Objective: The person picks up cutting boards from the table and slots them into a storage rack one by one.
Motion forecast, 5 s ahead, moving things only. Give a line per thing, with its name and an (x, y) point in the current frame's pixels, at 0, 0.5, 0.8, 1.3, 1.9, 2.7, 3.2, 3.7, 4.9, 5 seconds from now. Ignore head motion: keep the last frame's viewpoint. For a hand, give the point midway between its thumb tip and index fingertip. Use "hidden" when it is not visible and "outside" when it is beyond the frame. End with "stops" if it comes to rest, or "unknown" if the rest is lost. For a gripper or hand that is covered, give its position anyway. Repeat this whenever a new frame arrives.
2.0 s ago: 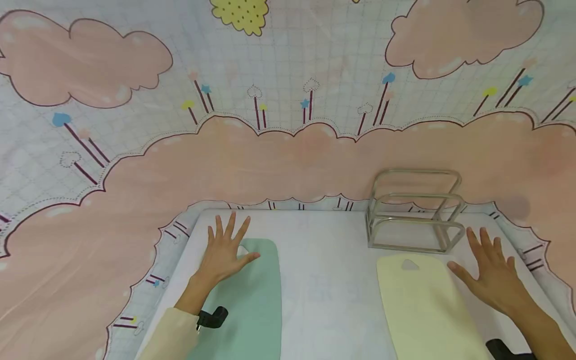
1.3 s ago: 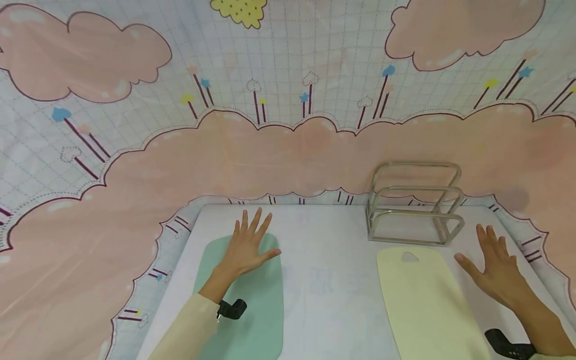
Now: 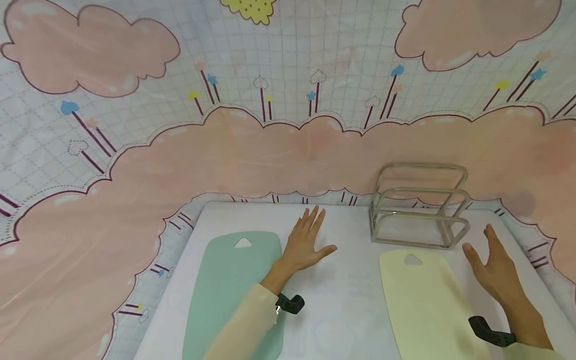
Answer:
metal wire storage rack: (419, 206) (419, 206) (419, 206) (420, 205) (416, 205) (406, 205) (398, 205) (392, 205) (375, 208) (373, 208)
left hand: (324, 228) (350, 236) (369, 233) (381, 224) (380, 223) (370, 224) (360, 226) (356, 228) (340, 233) (339, 233)
right hand: (472, 235) (467, 233) (468, 230) (462, 224) (459, 225) (447, 226) (437, 224) (431, 225) (411, 226) (410, 227)

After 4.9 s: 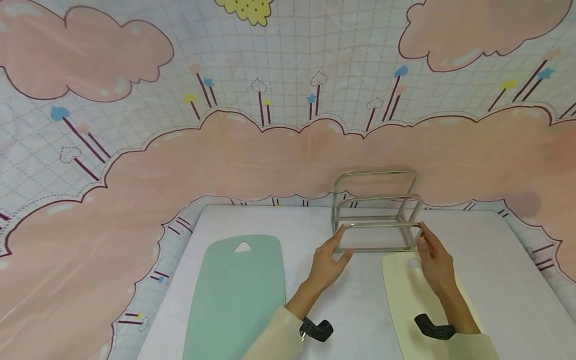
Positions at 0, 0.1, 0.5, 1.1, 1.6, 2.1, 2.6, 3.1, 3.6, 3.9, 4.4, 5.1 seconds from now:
metal wire storage rack: (377, 211) (375, 212) (371, 213) (363, 215) (355, 218) (349, 219) (342, 222) (339, 223) (336, 225) stops
left hand: (342, 237) (341, 237) (337, 240) (330, 245) (323, 249) (316, 251) (308, 254) (303, 257) (298, 257) (295, 257) stops
right hand: (415, 230) (413, 230) (408, 231) (398, 234) (392, 236) (384, 239) (377, 243) (373, 246) (369, 250) (366, 253) (362, 255) (358, 259)

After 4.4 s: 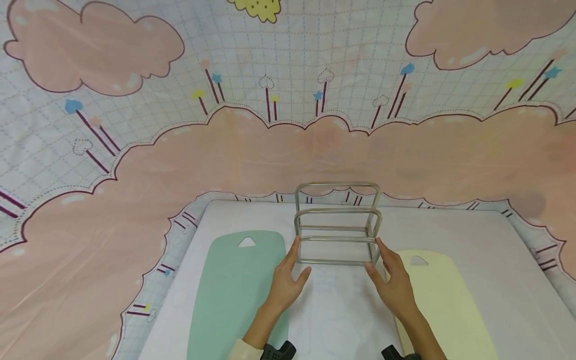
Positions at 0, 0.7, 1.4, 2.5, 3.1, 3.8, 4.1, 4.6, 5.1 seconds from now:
left hand: (298, 252) (297, 251) (273, 255) (217, 266) (200, 268) (206, 264) (208, 263) (201, 262) (198, 258)
right hand: (366, 252) (361, 255) (359, 259) (292, 279) (286, 279) (283, 281) (280, 282) (278, 282) (279, 276)

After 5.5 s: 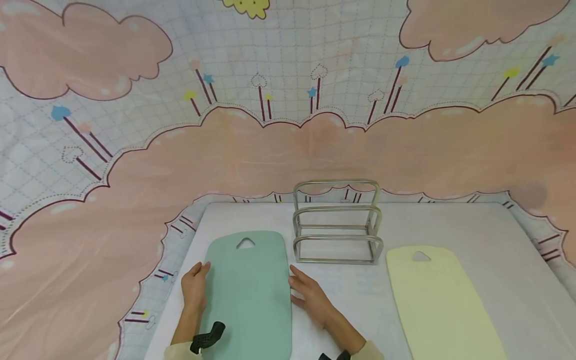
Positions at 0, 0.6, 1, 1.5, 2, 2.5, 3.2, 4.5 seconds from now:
green cutting board: (246, 295) (243, 293) (242, 290) (238, 284) (234, 275) (228, 264) (221, 252) (212, 250)
left hand: (197, 261) (192, 257) (189, 252) (183, 246) (175, 240) (164, 236) (151, 236) (144, 249)
right hand: (284, 271) (285, 264) (287, 257) (285, 245) (277, 239) (274, 236) (275, 234) (264, 239)

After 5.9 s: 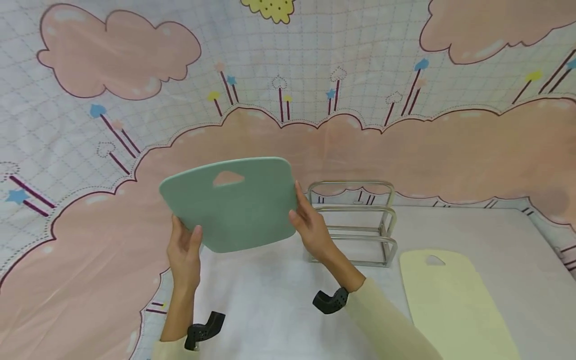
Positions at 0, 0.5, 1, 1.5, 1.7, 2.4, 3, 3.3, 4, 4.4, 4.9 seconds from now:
green cutting board: (237, 206) (247, 197) (261, 193) (274, 192) (277, 191) (291, 188) (307, 188) (313, 186) (328, 187) (333, 187) (341, 187)
left hand: (185, 216) (199, 204) (213, 200) (228, 197) (231, 196) (245, 195) (257, 193) (262, 192) (275, 192) (280, 190) (287, 189)
right hand: (286, 195) (295, 186) (308, 183) (322, 182) (324, 182) (340, 179) (355, 179) (362, 180) (377, 182) (384, 180) (392, 180)

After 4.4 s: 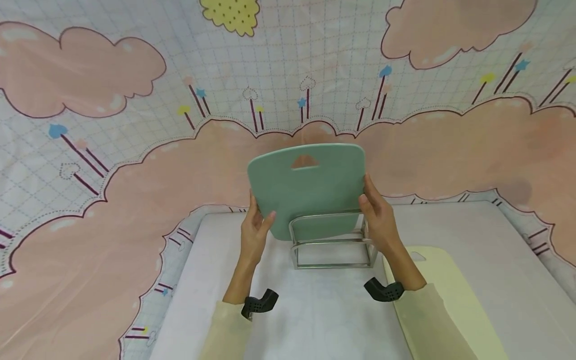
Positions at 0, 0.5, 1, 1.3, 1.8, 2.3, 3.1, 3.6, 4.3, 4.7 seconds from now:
green cutting board: (310, 193) (317, 193) (324, 193) (329, 194) (333, 194) (333, 192) stops
left hand: (257, 199) (264, 198) (270, 199) (275, 197) (278, 196) (280, 195) (283, 188) (282, 188) (281, 193) (288, 205)
right hand: (357, 184) (366, 183) (372, 185) (377, 186) (378, 187) (377, 187) (374, 181) (372, 181) (381, 186) (387, 202)

